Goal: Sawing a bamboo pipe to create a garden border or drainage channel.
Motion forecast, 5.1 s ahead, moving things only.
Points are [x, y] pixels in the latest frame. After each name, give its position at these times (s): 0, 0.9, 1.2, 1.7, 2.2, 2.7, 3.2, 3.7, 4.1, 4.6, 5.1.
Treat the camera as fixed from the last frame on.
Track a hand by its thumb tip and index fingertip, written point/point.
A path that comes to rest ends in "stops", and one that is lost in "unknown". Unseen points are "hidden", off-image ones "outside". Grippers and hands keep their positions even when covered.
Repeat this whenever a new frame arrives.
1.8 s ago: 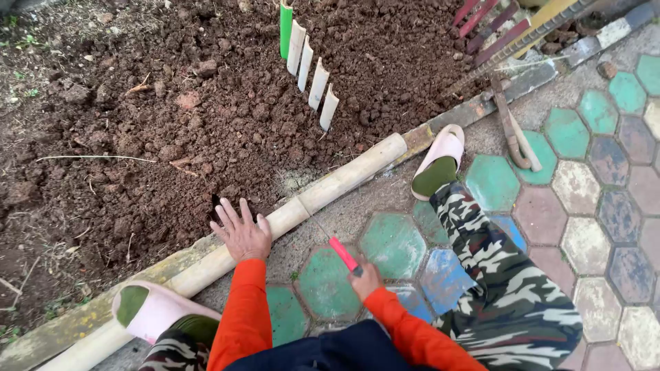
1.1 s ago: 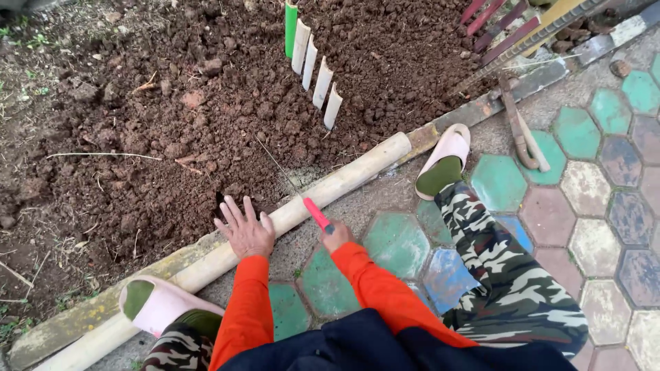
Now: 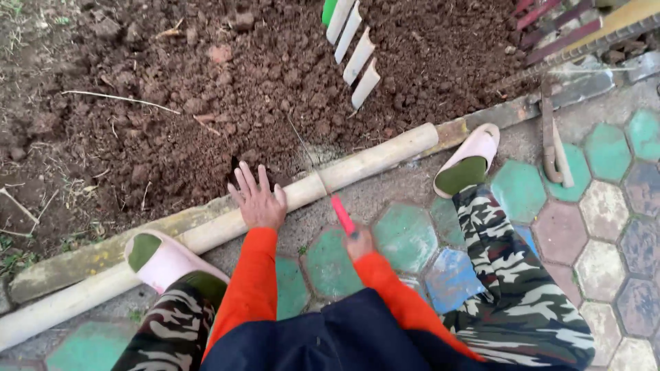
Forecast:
red-handled hand saw: [334, 198] [329, 183] [331, 183] [328, 181] [344, 216] [340, 211] [388, 233] [379, 230] [372, 238] stops
long pale split bamboo pipe: [229, 226] [228, 223] [227, 220] [236, 220] [250, 220] [251, 225] stops
left hand: [278, 187]/[259, 165] [276, 184]/[256, 162] [277, 182]/[260, 161] [279, 183]/[261, 162] [285, 187]/[267, 169] [294, 226]/[273, 202] [297, 222]/[277, 200] [294, 224]/[268, 200] [295, 227]/[269, 201] [296, 232]/[271, 201] [297, 234]/[272, 201]
right hand: [347, 230]/[349, 221] [344, 218]/[345, 215] [339, 221]/[344, 218] [338, 218]/[340, 214] [358, 248]/[360, 242] [357, 252]/[359, 251] [394, 298]/[412, 255] [388, 290]/[395, 258] [378, 292]/[388, 262] [380, 297]/[387, 264] [379, 290]/[389, 261]

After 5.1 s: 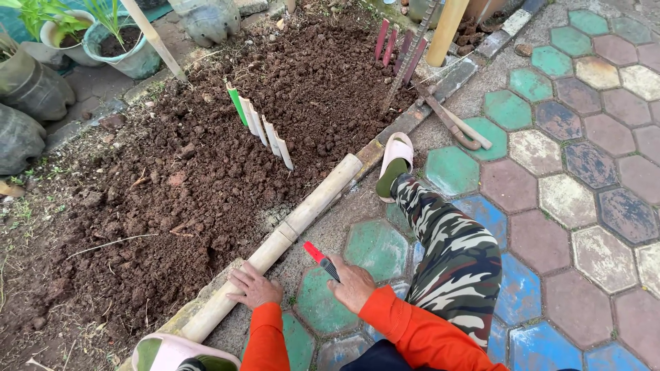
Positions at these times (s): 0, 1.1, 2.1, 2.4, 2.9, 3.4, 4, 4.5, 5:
left hand: [275, 282]/[242, 261] [275, 284]/[242, 262] [274, 284]/[243, 262] [275, 283]/[242, 263] [273, 284]/[243, 262] [274, 286]/[243, 262] [266, 271]/[244, 262] [261, 266]/[243, 264] [261, 268]/[241, 263]

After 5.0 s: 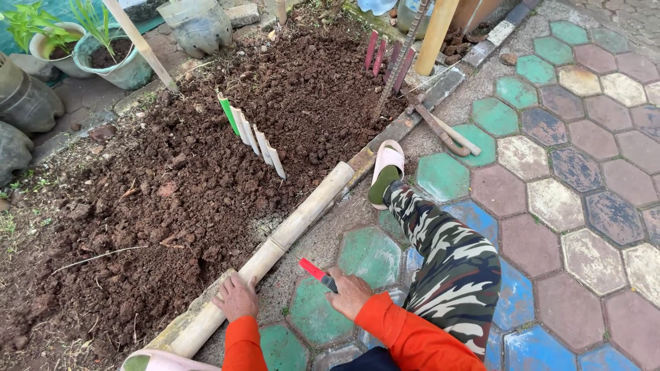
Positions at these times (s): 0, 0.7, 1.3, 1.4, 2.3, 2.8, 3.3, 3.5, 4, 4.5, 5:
long pale split bamboo pipe: [218, 307] [214, 309] [201, 310] [198, 310] [215, 323] [219, 313] [210, 321] stops
left hand: [252, 279]/[233, 273] [258, 288]/[234, 274] [240, 277]/[228, 273] [240, 276]/[225, 274] [252, 292]/[243, 279] [247, 284]/[245, 268] [260, 278]/[241, 277] [255, 265]/[240, 276] [238, 261]/[240, 278] [238, 262]/[242, 287] [235, 262]/[243, 283]
right hand: [327, 295]/[329, 275] [328, 296]/[333, 279] [326, 291]/[336, 283] [322, 291]/[329, 279] [330, 295]/[337, 278] [330, 291]/[340, 281] [327, 297]/[333, 292] stops

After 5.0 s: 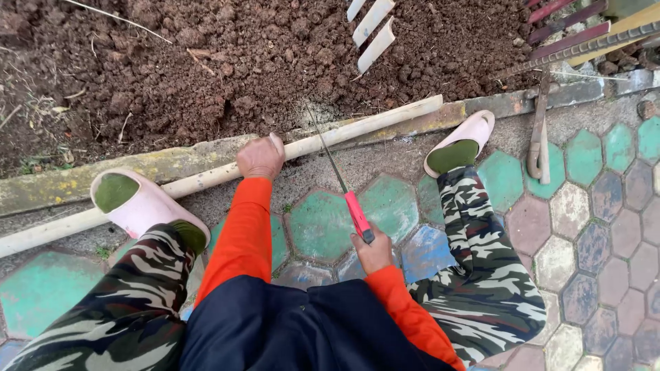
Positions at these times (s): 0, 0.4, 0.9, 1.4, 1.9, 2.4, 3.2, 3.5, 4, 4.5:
red-handled hand saw: [349, 195] [345, 186] [346, 186] [342, 185] [341, 180] [332, 156] [341, 179] [333, 161] [339, 174] [340, 180]
left hand: [273, 133]/[269, 159] [274, 134]/[269, 160] [274, 131]/[268, 151] [275, 133]/[269, 152] [275, 131]/[269, 148] [274, 132]/[268, 149] [272, 131]/[267, 143] [271, 134]/[266, 148] [272, 128]/[265, 139] [271, 126]/[264, 140]
right hand: [354, 234]/[360, 229] [345, 223]/[354, 220] [349, 225]/[355, 222] [346, 224]/[352, 221] [344, 217]/[349, 212] [339, 195]/[344, 199] [343, 216]/[348, 213] [338, 203]/[343, 199] [338, 211]/[346, 211] [342, 216]/[348, 205]

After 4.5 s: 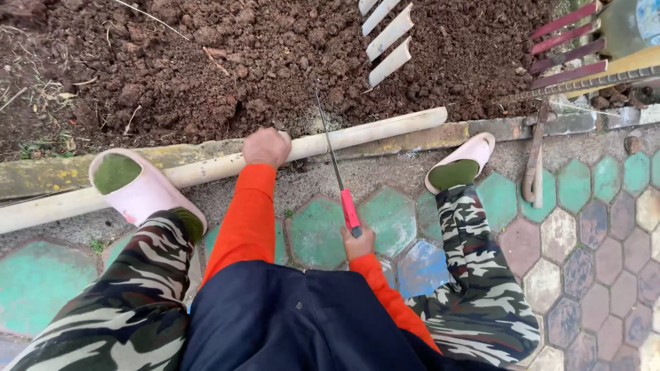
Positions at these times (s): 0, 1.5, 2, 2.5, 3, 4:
red-handled hand saw: [344, 192] [335, 152] [329, 141] [329, 139] [334, 144] [340, 178]
right hand: [344, 228]/[350, 217] [338, 194]/[341, 194] [332, 185]/[337, 184] [333, 180]/[338, 180] [335, 186]/[341, 185] [338, 216]/[344, 207]

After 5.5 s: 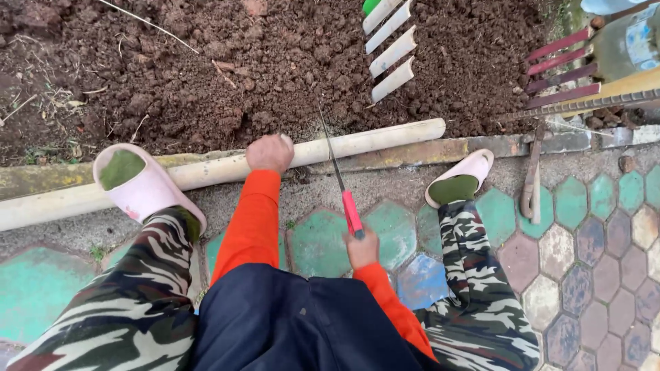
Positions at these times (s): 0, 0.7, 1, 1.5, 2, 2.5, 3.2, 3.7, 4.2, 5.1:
red-handled hand saw: [345, 194] [338, 158] [337, 159] [335, 155] [337, 153] [338, 159] [345, 195] [345, 185] [343, 167] [350, 180]
right hand: [346, 233]/[352, 227] [344, 202]/[347, 203] [342, 200]/[344, 202] [338, 197]/[344, 195] [337, 194]/[343, 195] [347, 200]/[349, 199] [342, 232]/[347, 231] [346, 224]/[351, 227] [346, 205]/[350, 209] [356, 220]/[359, 225]

